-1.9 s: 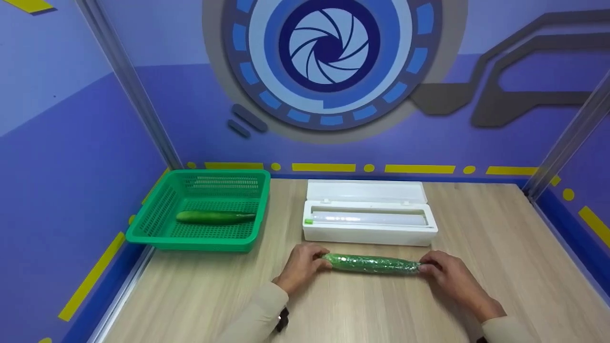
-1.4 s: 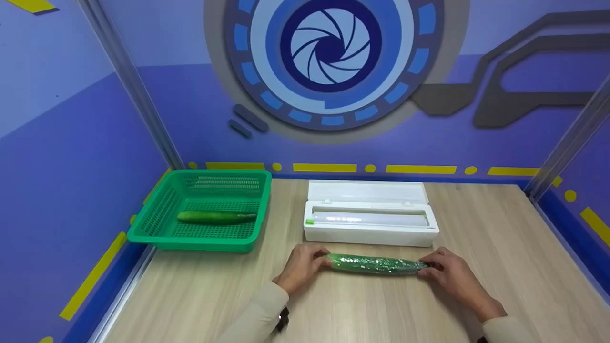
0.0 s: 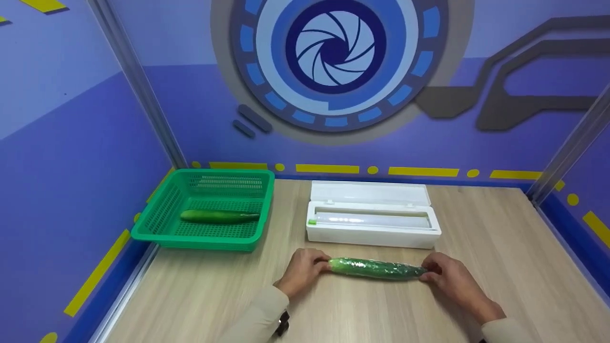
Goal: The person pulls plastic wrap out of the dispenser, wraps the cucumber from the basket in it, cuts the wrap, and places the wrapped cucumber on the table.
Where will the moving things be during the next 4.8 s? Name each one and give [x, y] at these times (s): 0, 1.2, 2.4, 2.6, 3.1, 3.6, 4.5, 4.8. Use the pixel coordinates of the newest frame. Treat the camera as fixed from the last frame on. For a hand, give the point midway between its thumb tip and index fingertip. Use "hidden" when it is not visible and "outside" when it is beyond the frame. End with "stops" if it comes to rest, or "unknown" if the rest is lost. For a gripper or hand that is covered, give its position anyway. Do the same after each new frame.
plastic-wrapped cucumber: [376, 270] [398, 267] [441, 265] [446, 266] [457, 265] [467, 262] [478, 260] [482, 259]
left hand: [335, 265] [359, 265] [398, 267] [402, 267] [413, 267] [421, 264] [430, 262] [433, 263]
right hand: [423, 273] [446, 272] [490, 268] [496, 268] [509, 267] [521, 266] [531, 264] [534, 265]

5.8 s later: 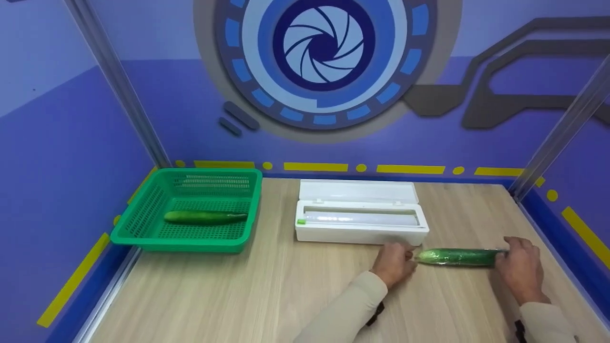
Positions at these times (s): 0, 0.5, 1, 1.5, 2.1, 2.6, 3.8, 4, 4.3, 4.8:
left hand: [415, 262] [388, 254] [359, 226] [329, 221] [315, 221] [318, 223] [322, 218] [323, 217] [322, 213] [321, 206]
right hand: [506, 250] [449, 231] [424, 230] [417, 229] [416, 231] [414, 231] [410, 226] [411, 224] [416, 217] [421, 209]

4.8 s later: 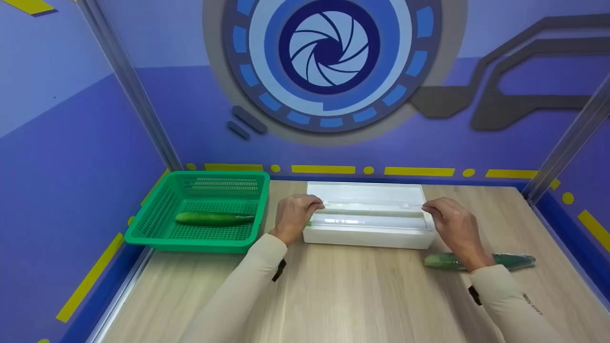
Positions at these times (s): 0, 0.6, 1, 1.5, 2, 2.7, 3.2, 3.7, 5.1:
clear plastic wrap sheet: [372, 213] [372, 211] [374, 210] [375, 209] [375, 208] [376, 205] [377, 207] [379, 220] [375, 259]
left hand: [327, 208] [327, 204] [327, 202] [327, 199] [328, 196] [329, 192] [329, 193] [329, 218] [327, 288]
right hand: [428, 211] [431, 207] [432, 207] [435, 206] [438, 204] [445, 197] [448, 203] [453, 228] [437, 287]

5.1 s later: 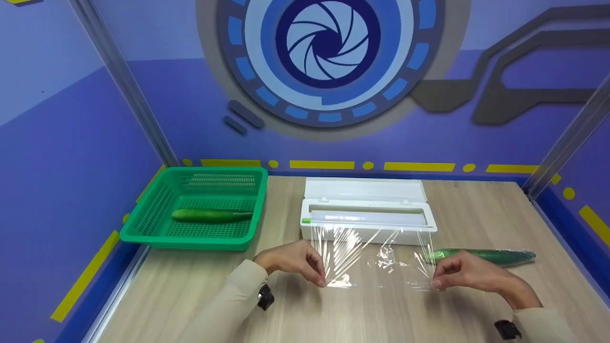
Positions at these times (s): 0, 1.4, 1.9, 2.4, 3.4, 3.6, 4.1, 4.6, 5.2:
clear plastic wrap sheet: [375, 256] [372, 268] stops
left hand: [326, 285] [333, 276] [332, 288] [332, 293] [336, 300] [337, 301] [332, 303] [322, 297] [301, 261]
right hand: [437, 284] [415, 288] [417, 294] [419, 294] [422, 297] stops

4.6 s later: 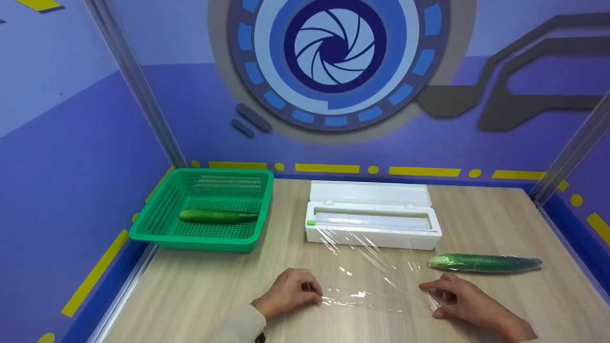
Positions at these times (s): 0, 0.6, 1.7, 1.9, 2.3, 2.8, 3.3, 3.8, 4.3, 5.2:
left hand: [325, 299] [306, 263] [264, 219] [258, 215] [244, 212] [238, 212] [236, 216] [233, 221] stops

